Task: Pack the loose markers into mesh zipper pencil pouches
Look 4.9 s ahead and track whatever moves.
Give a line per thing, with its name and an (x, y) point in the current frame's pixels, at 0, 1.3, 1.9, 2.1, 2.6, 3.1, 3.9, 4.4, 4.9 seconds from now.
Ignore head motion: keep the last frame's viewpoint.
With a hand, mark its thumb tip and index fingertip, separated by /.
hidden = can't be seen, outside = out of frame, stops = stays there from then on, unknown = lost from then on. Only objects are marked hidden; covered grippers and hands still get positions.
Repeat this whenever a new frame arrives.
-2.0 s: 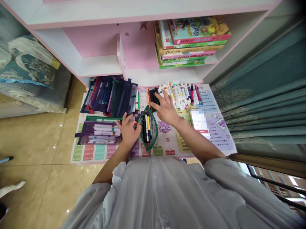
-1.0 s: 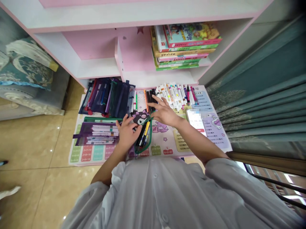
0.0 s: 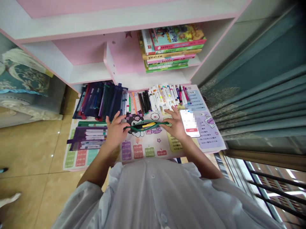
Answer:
green mesh zipper pouch: (144, 127) (140, 129) (136, 130) (135, 130) (136, 130) (135, 131) (153, 126) stops
left hand: (128, 128)/(130, 128) (163, 121)/(162, 123) (161, 123)/(160, 126) (163, 119)/(159, 124) (160, 120)/(160, 124) (159, 123)/(157, 127) (153, 123)/(152, 127) (151, 124)/(150, 127) (148, 124)/(147, 128)

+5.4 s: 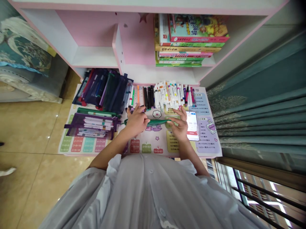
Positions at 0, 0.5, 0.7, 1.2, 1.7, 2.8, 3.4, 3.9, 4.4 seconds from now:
left hand: (148, 120)/(146, 124) (146, 120)/(145, 123) (145, 120)/(144, 123) (143, 119)/(142, 123) (140, 120)/(140, 122) (137, 120)/(136, 123) (135, 119)/(134, 124) (132, 119)/(131, 123) (130, 118)/(128, 123)

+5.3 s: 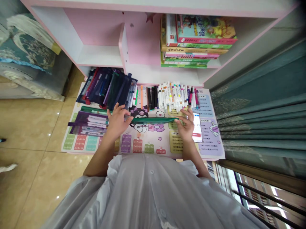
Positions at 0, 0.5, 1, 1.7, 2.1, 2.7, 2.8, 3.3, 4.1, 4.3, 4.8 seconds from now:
green mesh zipper pouch: (153, 120) (155, 121) (160, 124) (102, 92) (99, 88) (95, 85) (95, 86) (101, 86) stops
navy mesh zipper pouch: (130, 93) (130, 93) (130, 93) (130, 93) (130, 93) (130, 93) (130, 93) (130, 93) (130, 93) (129, 95) (153, 112)
left hand: (131, 117)/(130, 117) (140, 123)/(141, 119) (141, 127)/(141, 130) (92, 101)/(93, 104) (89, 95)/(90, 97) (85, 92)/(86, 91) (86, 93)/(87, 93) (95, 95)/(95, 98) (120, 99)/(116, 99) (119, 98)/(117, 99) (136, 113)/(133, 115)
right hand: (175, 120)/(175, 119) (172, 121)/(172, 119) (176, 119)/(176, 119) (166, 116)/(167, 115) (167, 116)/(167, 116) (163, 116)/(163, 116) (160, 117)/(160, 116) (142, 117)/(141, 117) (152, 113)/(150, 113) (152, 113)/(151, 113) (167, 114)/(176, 103)

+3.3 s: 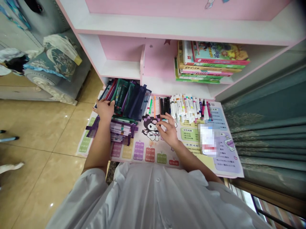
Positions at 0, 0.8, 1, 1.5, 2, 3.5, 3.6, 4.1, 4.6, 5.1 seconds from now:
navy mesh zipper pouch: (143, 104) (143, 104) (143, 104) (168, 121) (168, 131) (153, 132) stops
left hand: (114, 101)/(113, 104) (136, 106)/(132, 107) (135, 106)/(133, 106) (153, 121)/(150, 123) (155, 129)/(152, 131) (179, 132)/(178, 136) (179, 133)/(177, 136) (177, 133)/(176, 136) (177, 133)/(175, 136) (174, 132)/(173, 135)
right hand: (158, 125)/(156, 125) (167, 122)/(165, 122) (167, 122)/(166, 122) (183, 124)/(193, 114) (182, 133)/(182, 130) (182, 135)/(181, 134) stops

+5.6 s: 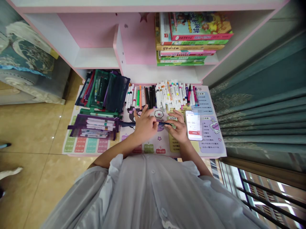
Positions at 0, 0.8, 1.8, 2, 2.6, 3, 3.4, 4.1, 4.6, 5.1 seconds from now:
navy mesh zipper pouch: (143, 124) (154, 123) (150, 122) stops
left hand: (156, 122)/(155, 126) (150, 122)/(150, 125) (143, 121)/(143, 124) (142, 121)/(141, 124) (137, 119)/(137, 122) (136, 120)/(135, 124) (133, 120)/(132, 123) (128, 119)/(127, 122) (126, 118)/(125, 122) (124, 118)/(124, 122)

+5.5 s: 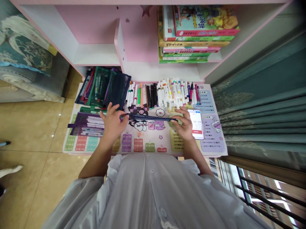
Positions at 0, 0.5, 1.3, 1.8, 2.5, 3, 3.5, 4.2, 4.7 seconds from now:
navy mesh zipper pouch: (150, 118) (156, 123) (149, 127) (143, 127) (139, 126) (142, 125) stops
black marker: (148, 95) (148, 95) (148, 95) (148, 95) (147, 92) (147, 95) (149, 104) (141, 118) (140, 123)
left hand: (127, 116)/(126, 117) (144, 122)/(143, 127) (145, 128)/(145, 131) (137, 125)/(135, 130) (136, 122)/(135, 129) (137, 122)/(137, 128) stops
right hand: (172, 120)/(171, 119) (171, 121)/(171, 121) (151, 127)/(152, 130) (148, 126)/(149, 130) (148, 98)/(150, 97) (146, 99)/(149, 97) (149, 101)/(150, 104) (142, 124)/(144, 125) (147, 108)/(148, 110)

